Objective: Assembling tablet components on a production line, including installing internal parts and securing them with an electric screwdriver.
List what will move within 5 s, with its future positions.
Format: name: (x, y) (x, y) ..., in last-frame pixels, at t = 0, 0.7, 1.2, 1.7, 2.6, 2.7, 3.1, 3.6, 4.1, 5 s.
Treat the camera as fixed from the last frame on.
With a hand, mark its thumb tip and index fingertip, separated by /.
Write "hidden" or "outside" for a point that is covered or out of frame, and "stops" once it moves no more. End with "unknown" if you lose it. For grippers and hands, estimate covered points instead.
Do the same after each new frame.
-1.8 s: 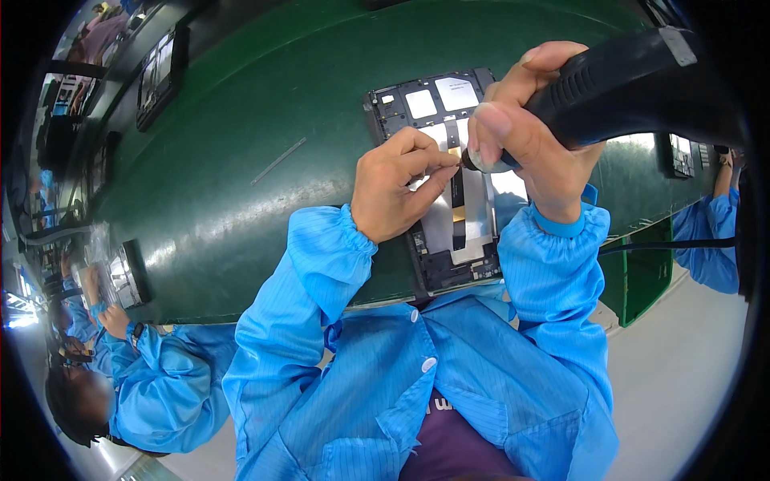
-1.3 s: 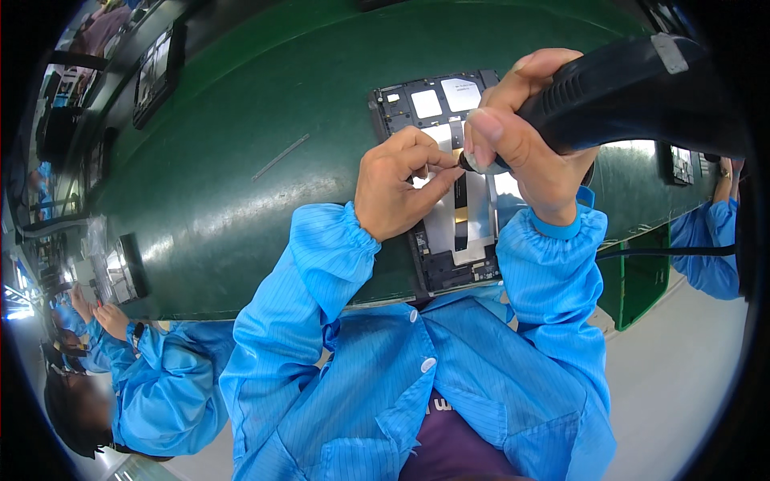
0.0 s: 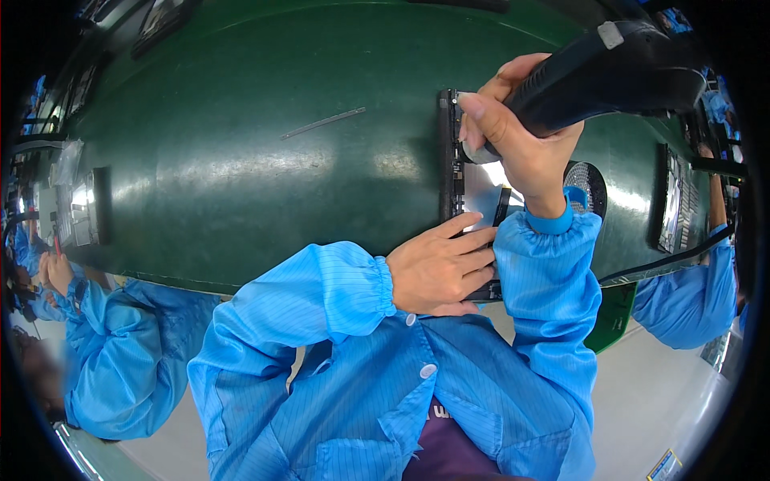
black electric screwdriver: (571, 87) (662, 171) (566, 154) (579, 139) (548, 71) (542, 72) (582, 89) (615, 125) (603, 147) (624, 146)
open black tablet chassis: (496, 192) (508, 175) (560, 33) outside stops
open black tablet chassis: hidden outside outside outside hidden hidden hidden outside outside (469, 124)
thin grey scrap strip: (324, 123) hidden hidden hidden (608, 343) (610, 345) hidden hidden hidden hidden
left hand: (474, 310)/(488, 268) (422, 255)/(449, 244) (515, 73)/(524, 62) (451, 24)/(460, 6) (574, 366)/(584, 368) (599, 366)/(613, 366) (578, 341)/(605, 342) (319, 14)/outside outside unknown
right hand: (463, 99)/(489, 71) (593, 140)/(626, 102) (474, 169)/(502, 140) (501, 150)/(519, 130) (517, 131)/(545, 80) (513, 131)/(540, 78) (549, 140)/(569, 100) (562, 130)/(581, 109) (549, 148)/(569, 128) (586, 132)/(603, 128)

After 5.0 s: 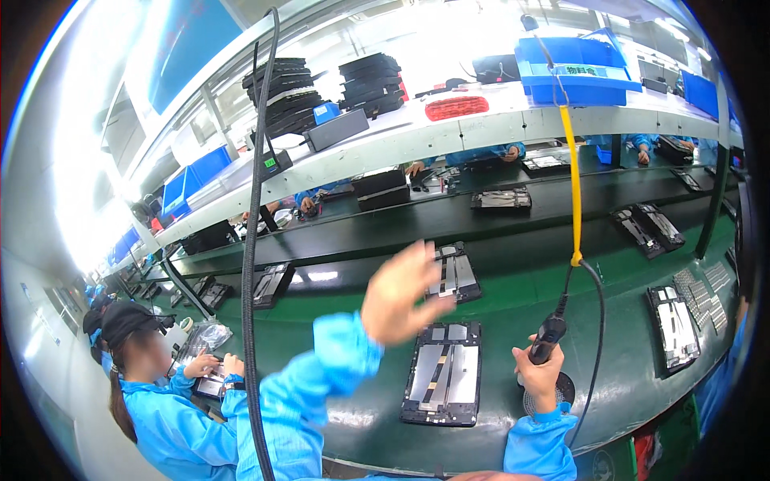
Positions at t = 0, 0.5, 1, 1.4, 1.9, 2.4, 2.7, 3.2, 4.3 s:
black electric screwdriver: (546, 340) (526, 343) (523, 343) (523, 334) (512, 317) stops
red bubble-wrap packet: (456, 108) (469, 107) (443, 103) (371, 94) (415, 329) (398, 361) (394, 359) (403, 363) (394, 363)
left hand: (445, 304)/(439, 274) (484, 103)/(442, 97) (462, 104)/(427, 97) (334, 94)/(346, 101) (384, 348)/(390, 332) (407, 374)/(401, 360) (402, 375)/(395, 361) (411, 382)/(404, 364) (390, 377)/(387, 357)
right hand: (515, 350)/(530, 339) (501, 354)/(515, 348) (499, 355)/(516, 344) (501, 355)/(532, 323) (432, 358)/(455, 317) (422, 368)/(427, 336) (418, 361)/(421, 334) (429, 348)/(432, 332) (432, 369)/(428, 354)

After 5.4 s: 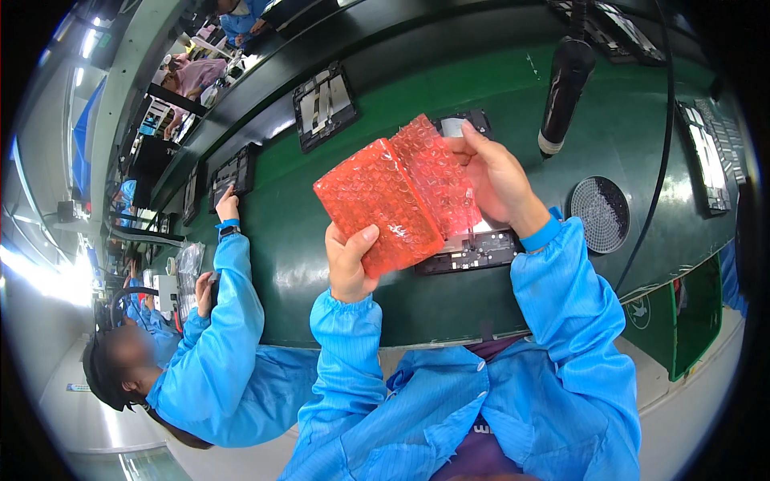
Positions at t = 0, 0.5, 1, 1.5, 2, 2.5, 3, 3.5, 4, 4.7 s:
red bubble-wrap packet: (387, 202) (398, 199) (388, 138) hidden hidden hidden hidden hidden hidden hidden
large circuit board panel: hidden hidden hidden hidden hidden hidden hidden (390, 202) (381, 251) (377, 259)
small circuit board panel: hidden hidden hidden hidden hidden hidden hidden (333, 249) (320, 265) (320, 265)
left hand: (368, 228)/(367, 198) (387, 227)/(385, 195) (396, 214)/(349, 169) (400, 204)/(380, 189) (412, 210)/(399, 194) (410, 207)/(397, 192) (389, 210)/(377, 195) (333, 255)/(330, 241) (323, 242)/(327, 226) (363, 250)/(364, 227)
right hand: (470, 120)/(433, 144) (440, 167)/(427, 151) (421, 176)/(410, 146) unknown

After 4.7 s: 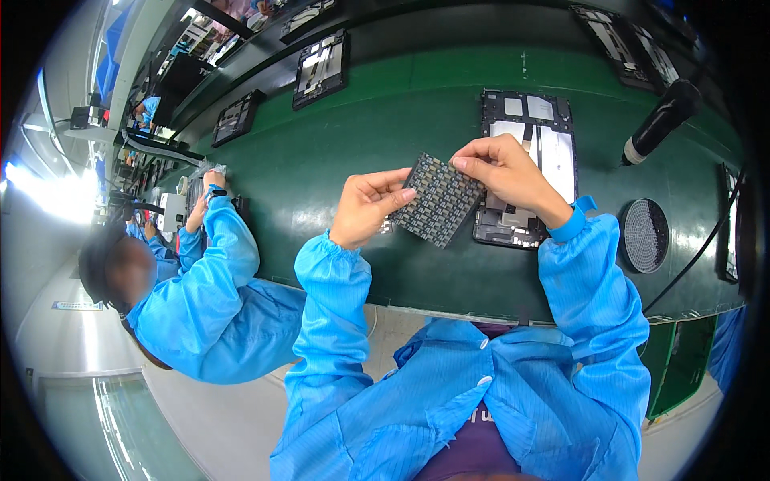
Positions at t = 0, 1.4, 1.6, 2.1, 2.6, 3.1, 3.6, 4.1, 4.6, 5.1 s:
black electric screwdriver: (662, 121) (662, 121) (662, 121) (662, 121) (634, 118) (663, 140) (672, 167) (696, 172) (694, 181) (684, 168)
open black tablet chassis: (526, 168) (526, 168) (526, 168) (526, 168) (526, 168) (526, 168) (526, 168) (552, 187) stops
left hand: (412, 192)/(417, 170) (422, 191)/(422, 187) (420, 184)/(424, 178) (388, 194)/(386, 174) (410, 212)/(407, 194) (412, 202)/(408, 192) (493, 97)/(483, 98) (525, 114)/(514, 116) (546, 193)/(540, 191) (542, 185)/(540, 179)
right hand: (456, 159)/(451, 162) (452, 184)/(450, 177) (455, 184)/(451, 176) (587, 136)/(616, 117) (605, 107)/(616, 100) (636, 124)/(643, 114) (639, 155)/(649, 137) (661, 150)/(673, 130) (663, 161)/(671, 155) (649, 148)/(657, 145)

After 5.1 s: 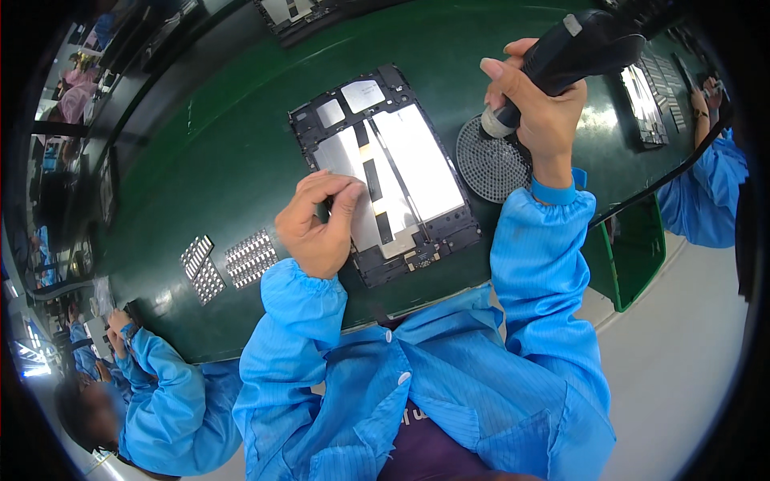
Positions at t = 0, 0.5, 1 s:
black electric screwdriver: (559, 66) (573, 81) (409, 65)
left hand: (356, 185)/(348, 180) (303, 192)/(300, 187) (323, 163)/(320, 163)
right hand: (489, 63)/(503, 54) (507, 66)/(522, 43) (328, 96)/(335, 45)

